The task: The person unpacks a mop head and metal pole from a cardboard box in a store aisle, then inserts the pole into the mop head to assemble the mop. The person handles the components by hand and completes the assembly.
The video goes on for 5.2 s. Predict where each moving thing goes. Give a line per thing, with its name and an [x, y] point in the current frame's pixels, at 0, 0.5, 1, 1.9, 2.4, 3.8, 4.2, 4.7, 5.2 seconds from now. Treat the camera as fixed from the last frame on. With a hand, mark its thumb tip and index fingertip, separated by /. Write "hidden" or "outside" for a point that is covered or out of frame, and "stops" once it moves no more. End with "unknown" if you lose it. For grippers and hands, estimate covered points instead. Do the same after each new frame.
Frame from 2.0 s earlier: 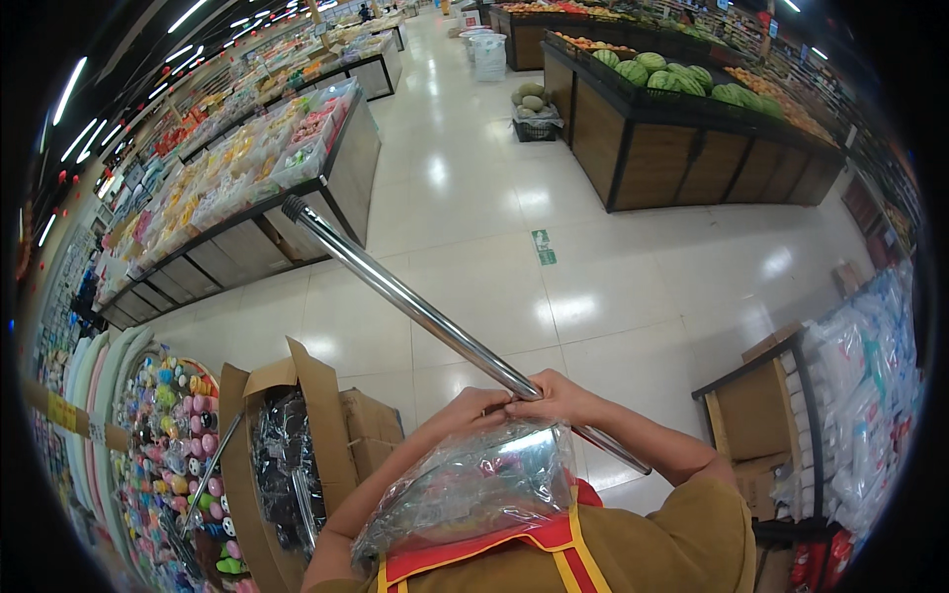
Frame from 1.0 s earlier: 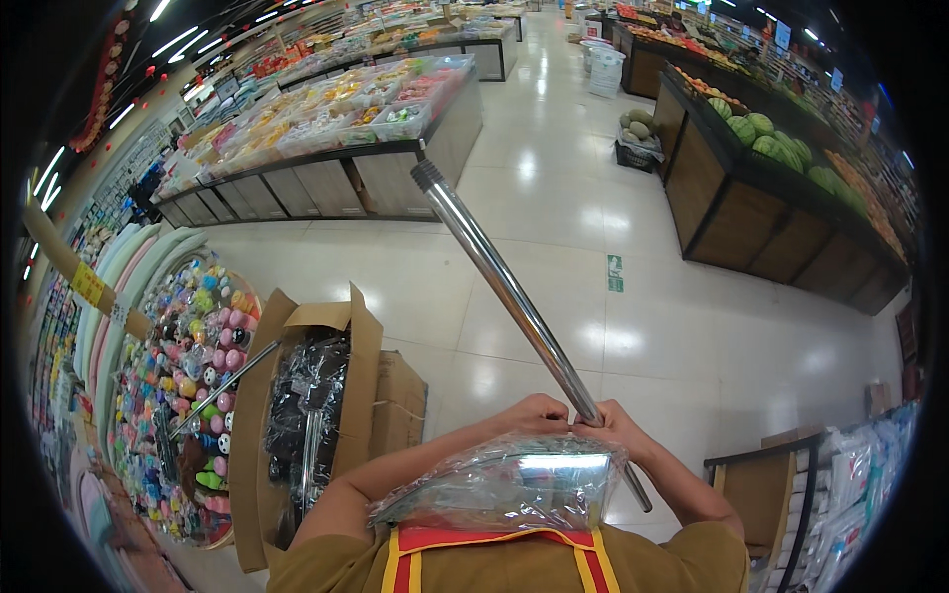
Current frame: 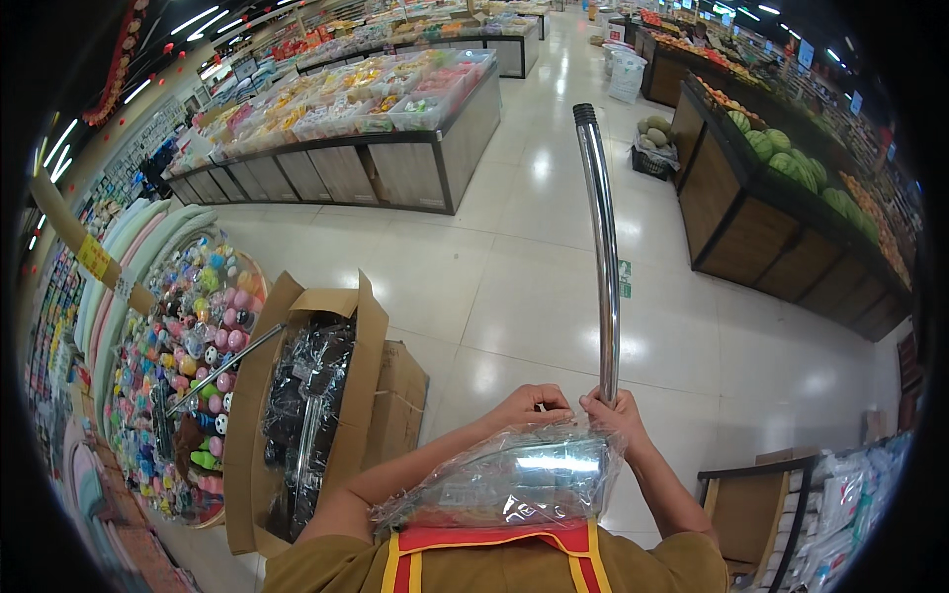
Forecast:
chrome metal pole: [609, 319] [591, 316] [609, 316] [586, 340] [579, 356] [580, 355] [594, 344] [561, 367] [567, 366]
left hand: [567, 417]/[570, 414] [572, 421]/[573, 422] [565, 398]/[566, 398] [565, 417]/[564, 422] [561, 403]/[559, 403] [575, 435]/[564, 445] [576, 434]/[570, 437] [584, 442]/[575, 456] [577, 445]/[569, 460]
right hand: [582, 402]/[586, 411] [576, 407]/[582, 413] [582, 400]/[585, 406] [570, 413]/[577, 423] [571, 419]/[575, 420] [582, 447]/[585, 448] [581, 439]/[583, 442] [581, 457]/[573, 452] [580, 455]/[573, 455]

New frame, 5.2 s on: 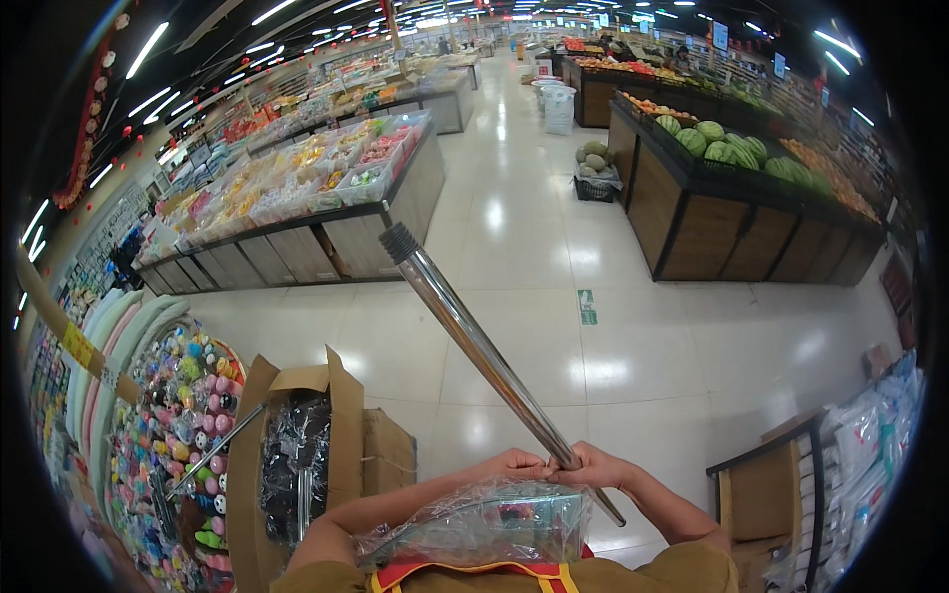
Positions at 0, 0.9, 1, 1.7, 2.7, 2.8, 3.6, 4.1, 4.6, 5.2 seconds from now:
chrome metal pole: [519, 400] [548, 421] [548, 422] [556, 389] [616, 219] [621, 214] [604, 248] [599, 247] [571, 282] [546, 308]
plastic-wrapped clear green dustpan head: [492, 523] [498, 514] [499, 513] [509, 502] [501, 394] [494, 387] [505, 378] [480, 423] [492, 449] [480, 468]
left hand: [544, 471]/[542, 486] [548, 457]/[547, 463] [548, 457]/[547, 463] [570, 441]/[570, 442] outside/[531, 576] outside/[526, 584] outside [428, 568]/[437, 549] [520, 464]/[505, 431] [526, 373]/[518, 349]
right hand: [549, 480]/[544, 480] [551, 437]/[546, 457] [550, 440]/[550, 460] [548, 412]/[539, 424] [562, 282]/[558, 277] [571, 288]/[561, 270] [555, 278]/[547, 254] [537, 288]/[533, 269] [538, 313]/[538, 314] [528, 339]/[524, 343]

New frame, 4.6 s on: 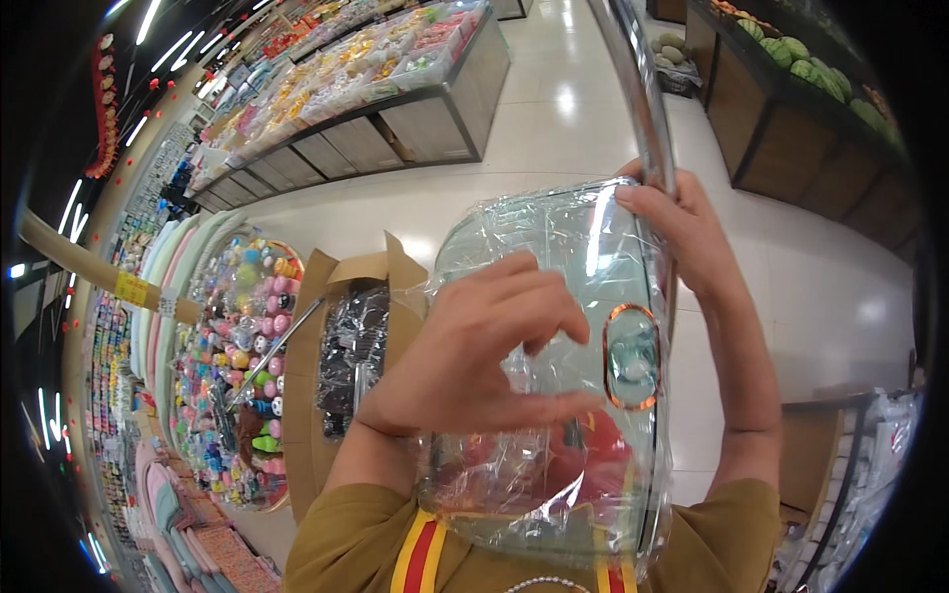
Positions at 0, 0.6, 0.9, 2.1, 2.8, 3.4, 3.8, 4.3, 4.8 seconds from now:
chrome metal pole: [657, 156] [620, 189] [600, 213] [757, 248] [795, 201] [651, 174] [657, 178] [687, 134] [605, 36]
plastic-wrapped clear green dustpan head: [549, 363] [534, 378] [536, 380] [480, 390] [503, 382] [481, 393] [474, 393] [470, 390] [475, 385]
left hand: [581, 396]/[566, 351] [595, 267]/[587, 236] [593, 293]/[578, 251] [494, 310]/[500, 305] [501, 298]/[494, 285] [494, 314]/[469, 300] [485, 304]/[458, 281] [478, 294]/[451, 260] [508, 298]/[480, 257]
right hand: [615, 191]/[614, 193] [599, 225]/[593, 229] [590, 254]/[583, 259] [798, 205]/[813, 192] [787, 210]/[781, 190] [763, 125]/[717, 116] [733, 86]/[696, 100] [747, 20]/[716, 39] outside

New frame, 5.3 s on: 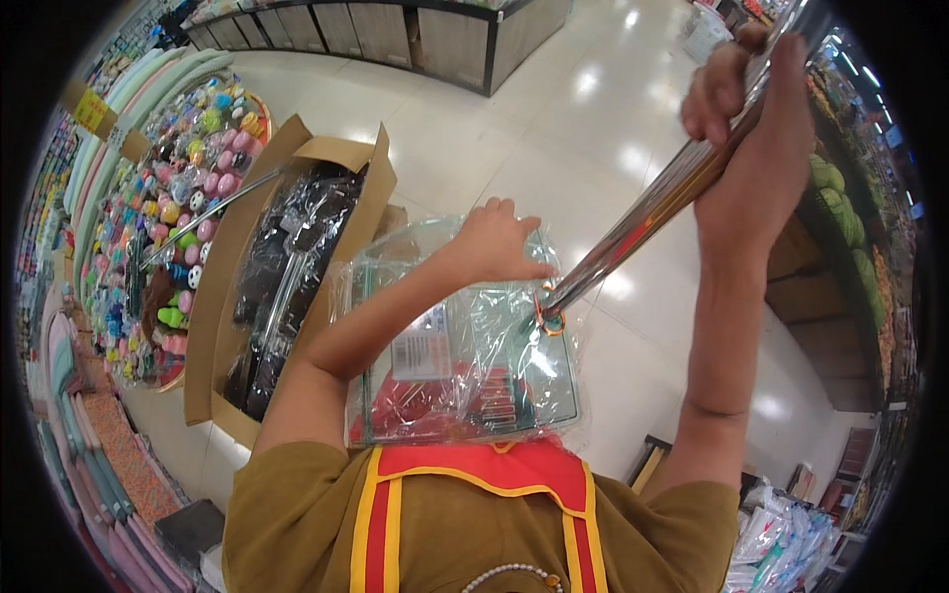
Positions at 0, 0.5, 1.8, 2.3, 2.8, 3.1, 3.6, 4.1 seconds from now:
chrome metal pole: [764, 82] [756, 51] [782, 55] [817, 74] [767, 88] [721, 77] [769, 95] [771, 124]
plastic-wrapped clear green dustpan head: [460, 338] [468, 331] [480, 339] [486, 338] [493, 342] [484, 346] [485, 352] [485, 355]
left hand: [547, 275]/[533, 224] [558, 289]/[544, 244] [572, 306]/[564, 263] [585, 313]/[578, 267] [576, 305]/[576, 265] [560, 300]/[561, 270] [571, 311]/[572, 278] [573, 316]/[576, 279]
right hand: [783, 51]/[731, 51] [654, 162]/[637, 193] [669, 251]/[627, 286] [715, 245]/[650, 278] [719, 220]/[626, 249] [652, 240]/[614, 271] [666, 262]/[632, 287] [713, 253]/[638, 282]

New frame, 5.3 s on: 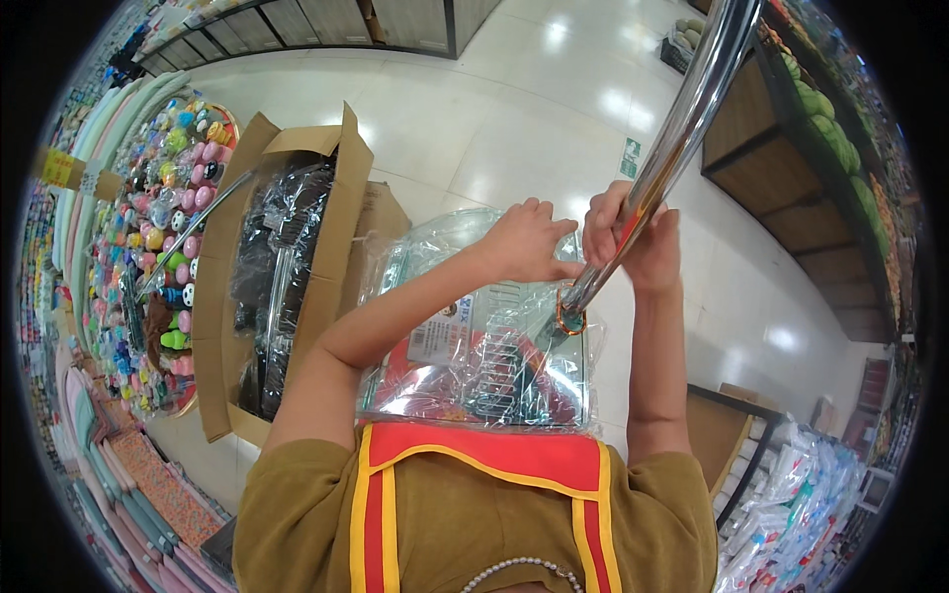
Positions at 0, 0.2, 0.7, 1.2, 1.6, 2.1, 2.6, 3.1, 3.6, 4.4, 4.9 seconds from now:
chrome metal pole: [719, 52] [729, 65] [716, 47] [858, 117] [855, 146] [793, 315] [728, 308] [845, 195] [727, 271] [595, 384] [576, 335]
plastic-wrapped clear green dustpan head: [477, 329] [488, 335] [480, 324] [516, 280] [511, 262] [505, 174] [478, 171] [500, 198] [449, 196] [434, 229] [476, 171]
left hand: [580, 280]/[563, 237] [575, 280]/[565, 247] [558, 277]/[559, 243] [461, 198]/[435, 150] [422, 237]/[427, 249] [419, 221]/[424, 214] [417, 246]/[421, 239] [444, 267]/[452, 265] [394, 258]/[400, 256] [339, 214]/[346, 200] [288, 184]/[311, 180]
right hand: [677, 208]/[612, 221] [679, 226]/[626, 247] [613, 188]/[605, 213] [688, 225]/[672, 248] [689, 229]/[669, 252] [677, 234]/[669, 229] [652, 230]/[637, 219] [667, 205]/[667, 193] [658, 256]/[666, 244] [588, 315]/[571, 343] [558, 321]/[560, 332]

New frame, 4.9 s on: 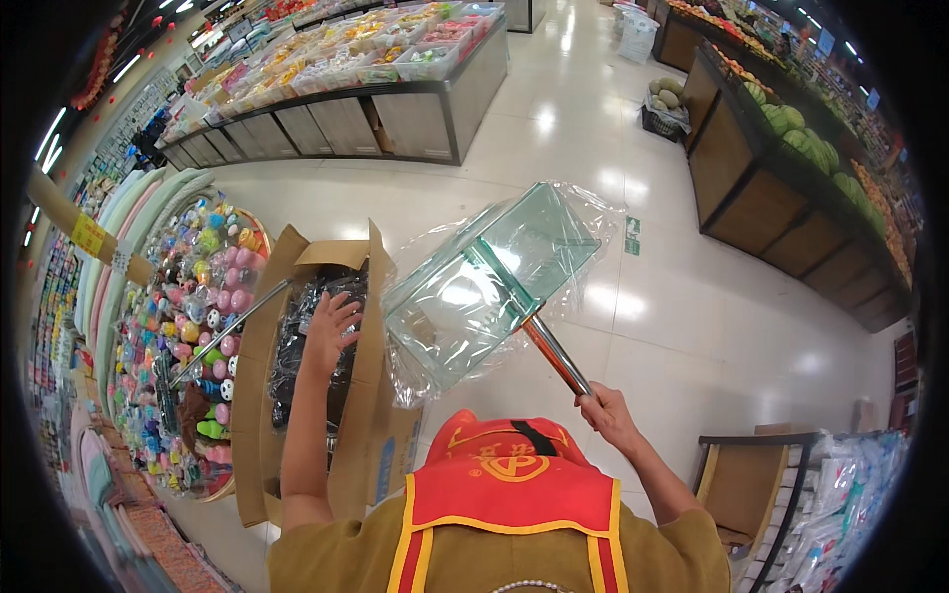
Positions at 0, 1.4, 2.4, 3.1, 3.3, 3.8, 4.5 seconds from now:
chrome metal pole: [596, 408] [614, 452] [688, 416] [679, 358] [646, 398] [577, 393] [529, 380]
plastic-wrapped clear green dustpan head: [492, 282] [527, 295] [545, 293] [512, 360] [495, 363] [536, 369] [477, 388]
left hand: [330, 300]/[348, 296] [448, 335]/[440, 307] [474, 360]/[458, 330] [635, 393]/[647, 357] [629, 403]/[633, 393] [572, 400]/[568, 392] [509, 404]/[509, 403]
right hand: [578, 398]/[582, 408] [560, 394]/[569, 406] [581, 373]/[595, 369] [521, 391]/[528, 387] [517, 415]/[521, 406] [574, 418]/[584, 386] [538, 365]/[541, 361]

